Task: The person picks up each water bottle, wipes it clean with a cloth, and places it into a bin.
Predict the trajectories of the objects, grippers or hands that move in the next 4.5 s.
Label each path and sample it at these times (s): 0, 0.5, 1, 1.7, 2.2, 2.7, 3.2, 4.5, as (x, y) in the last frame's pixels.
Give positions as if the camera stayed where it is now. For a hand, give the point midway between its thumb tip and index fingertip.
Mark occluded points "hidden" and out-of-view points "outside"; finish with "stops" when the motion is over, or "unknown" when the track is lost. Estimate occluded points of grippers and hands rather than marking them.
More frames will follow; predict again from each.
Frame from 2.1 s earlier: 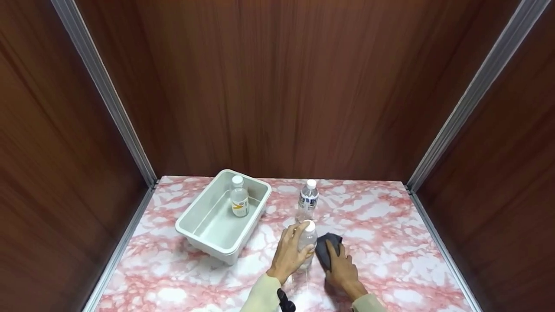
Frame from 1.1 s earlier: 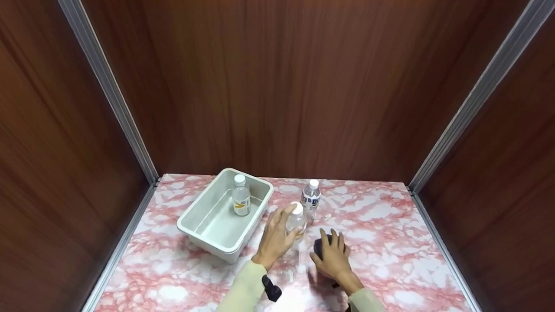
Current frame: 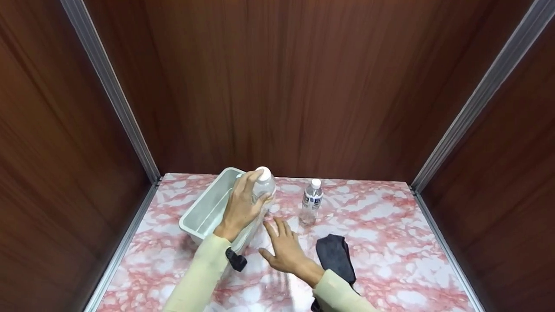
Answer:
clear bottle with white and yellow label: (263, 187) (251, 189) (237, 193) (228, 196) (230, 195) (226, 196) (225, 200) (229, 201)
left hand: (272, 180) (256, 179) (242, 184) (233, 187) (235, 185) (230, 184) stops
right hand: (267, 232) (248, 232) (237, 237) unknown

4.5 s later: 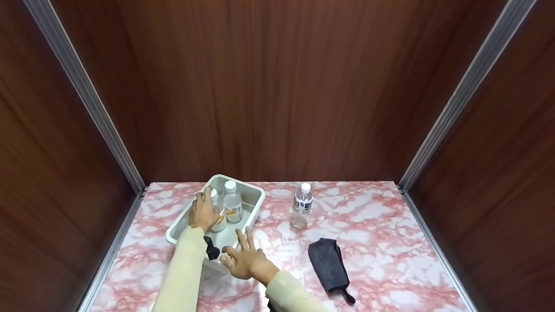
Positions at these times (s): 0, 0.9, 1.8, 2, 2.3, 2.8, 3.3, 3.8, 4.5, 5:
dark gray cloth: (328, 264) (328, 264) (328, 264) (328, 264) (328, 264) (328, 264) (324, 260) (324, 259) (327, 248) (334, 222)
left hand: (219, 196) (230, 179) (255, 193) (263, 200) (269, 207) (279, 222) (283, 227) (289, 218) (302, 196) (312, 190)
right hand: (227, 251) (228, 245) (282, 215) (296, 216) (307, 224) (317, 241) (323, 251) (324, 256) (334, 247) (340, 224)

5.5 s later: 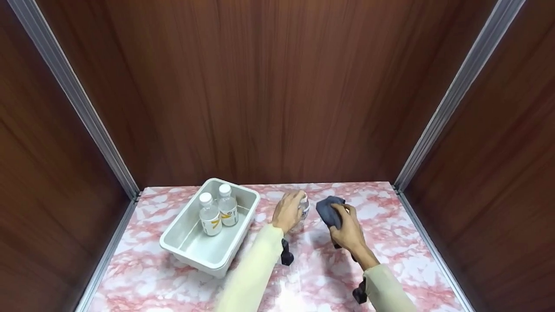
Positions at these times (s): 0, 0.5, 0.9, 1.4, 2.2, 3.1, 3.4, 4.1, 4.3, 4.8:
clear bottle with dark blue label: (301, 211) (302, 214) (303, 216) (301, 220) stops
dark gray cloth: (330, 212) (324, 206) (322, 205) (316, 209) (311, 218) (308, 220) stops
right hand: (337, 213) (331, 205) (329, 204) (323, 206) (311, 213) stops

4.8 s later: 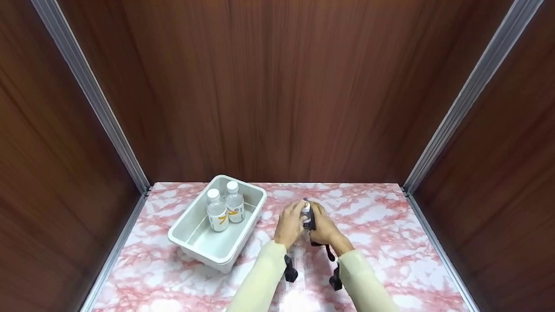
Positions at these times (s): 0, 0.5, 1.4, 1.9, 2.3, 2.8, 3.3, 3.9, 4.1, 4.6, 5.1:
dark gray cloth: (313, 220) (313, 222) (312, 234) (312, 237) (312, 240) (314, 237) (324, 217) (309, 217) stops
right hand: (316, 215) (316, 217) (316, 227) (316, 231) (315, 236) (320, 233) (330, 213) (313, 213) stops

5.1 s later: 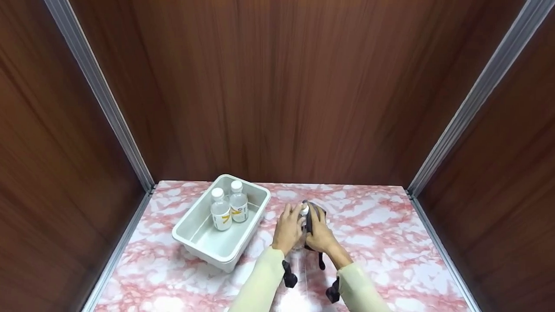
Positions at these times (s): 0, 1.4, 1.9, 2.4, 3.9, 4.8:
dark gray cloth: (310, 221) (310, 222) (311, 225) (311, 233) (312, 243) (313, 247)
right hand: (314, 217) (313, 219) (314, 222) (314, 228) (313, 238) (314, 245)

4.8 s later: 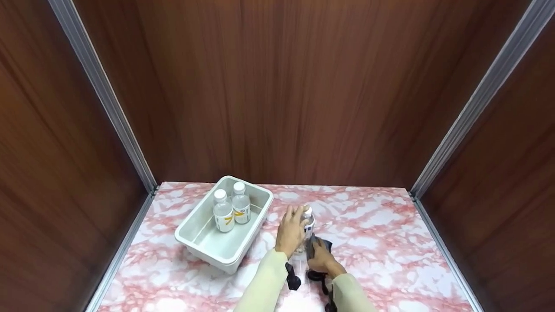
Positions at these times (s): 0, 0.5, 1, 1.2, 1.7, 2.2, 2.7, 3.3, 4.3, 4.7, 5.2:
dark gray cloth: (316, 249) (319, 234) (318, 219) (316, 219) (312, 224) (311, 226) (311, 226) (311, 227) (311, 237) (313, 240) (311, 246)
right hand: (317, 247) (321, 229) (323, 214) (320, 212) (316, 216) (315, 218) (315, 222) (316, 222) (314, 231) (314, 235) (313, 239)

